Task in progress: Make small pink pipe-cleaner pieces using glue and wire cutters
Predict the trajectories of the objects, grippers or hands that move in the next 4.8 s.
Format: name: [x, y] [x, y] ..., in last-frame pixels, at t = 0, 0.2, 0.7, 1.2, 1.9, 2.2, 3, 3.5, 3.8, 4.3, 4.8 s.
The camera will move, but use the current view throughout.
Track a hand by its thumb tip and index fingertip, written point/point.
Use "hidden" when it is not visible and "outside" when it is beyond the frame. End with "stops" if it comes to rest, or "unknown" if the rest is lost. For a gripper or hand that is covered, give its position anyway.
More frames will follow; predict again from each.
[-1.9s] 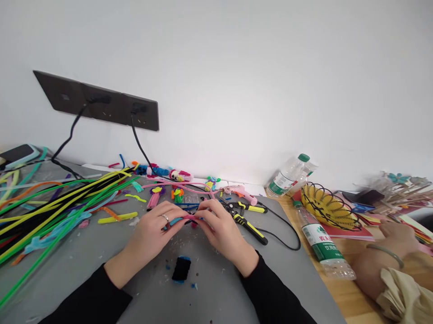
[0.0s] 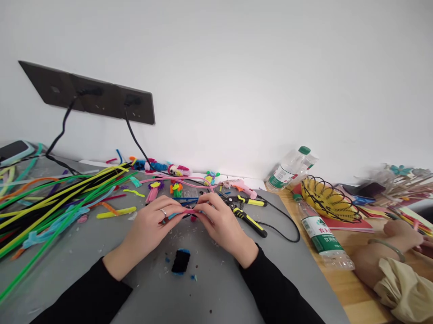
left hand: [182, 210]/[186, 213] [182, 209]/[187, 213] [182, 209]/[186, 214] [183, 210]/[187, 210] [185, 215]/[177, 223] [185, 216]/[180, 223] [186, 219]/[180, 228] [187, 219]/[180, 231] [188, 220]/[181, 231] [186, 218]/[180, 231] [187, 219]/[179, 227]

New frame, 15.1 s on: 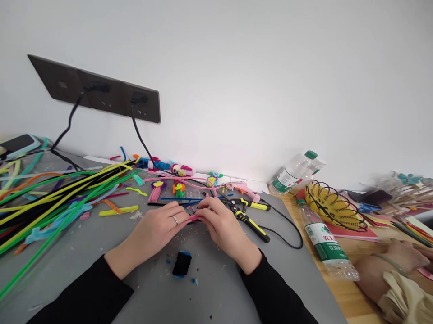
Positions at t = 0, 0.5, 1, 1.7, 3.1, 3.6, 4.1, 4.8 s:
short folded pink pipe-cleaner piece: [193, 218] [192, 217] [192, 213] [192, 215] [182, 229] stops
long pink pipe cleaner: [179, 179] [179, 179] [179, 179] [179, 179] [187, 186] [199, 187] [205, 187] [202, 188]
left hand: [189, 217]/[187, 225] [189, 217]/[191, 215] [185, 211]/[188, 213] [183, 209]/[187, 214] [158, 182]/[164, 183] [165, 193]/[174, 188] [171, 193]/[169, 197] [198, 210]/[188, 218]
right hand: [200, 215]/[193, 218] [199, 215]/[192, 216] [198, 215]/[194, 213] [197, 217]/[193, 218] [214, 200]/[210, 191] [231, 188]/[226, 193] [241, 184]/[235, 195] [205, 204]/[197, 211]

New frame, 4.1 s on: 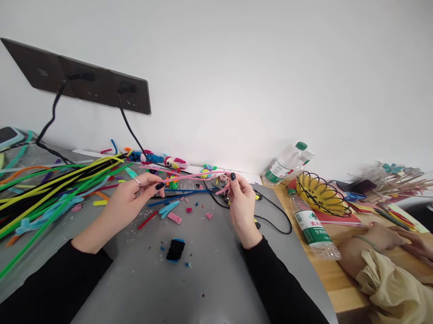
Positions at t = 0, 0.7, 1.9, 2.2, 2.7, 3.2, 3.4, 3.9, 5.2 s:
long pink pipe cleaner: [196, 176] [193, 177] [198, 186] [201, 195] [207, 197] [196, 193] [191, 195] [186, 197] [184, 200]
left hand: [163, 183]/[161, 187] [189, 198]/[181, 206] [191, 205]/[184, 218] [192, 212]/[179, 225] [199, 216]/[186, 230] [175, 198]/[174, 210] [170, 197]/[172, 206] [165, 194]/[163, 204] [176, 202]/[182, 196]
right hand: [232, 173]/[227, 184] [196, 192]/[189, 200] [193, 194]/[191, 198] [216, 181]/[209, 181] [223, 177]/[224, 179] [218, 179]/[217, 182] [211, 186]/[208, 180] [204, 197]/[197, 193] [201, 199]/[193, 200]

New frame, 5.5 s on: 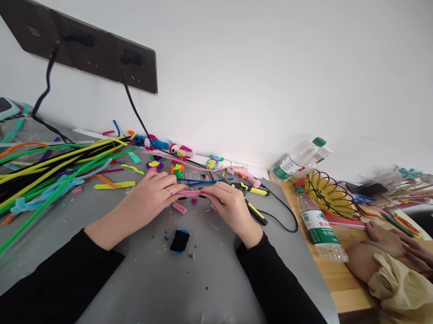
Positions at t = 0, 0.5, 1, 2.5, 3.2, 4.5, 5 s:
left hand: [180, 192]/[187, 189] [176, 186]/[181, 196] [170, 185]/[183, 188] [180, 193]/[192, 184] [176, 188]/[190, 189] [182, 191]/[174, 204] [182, 190]/[171, 208]

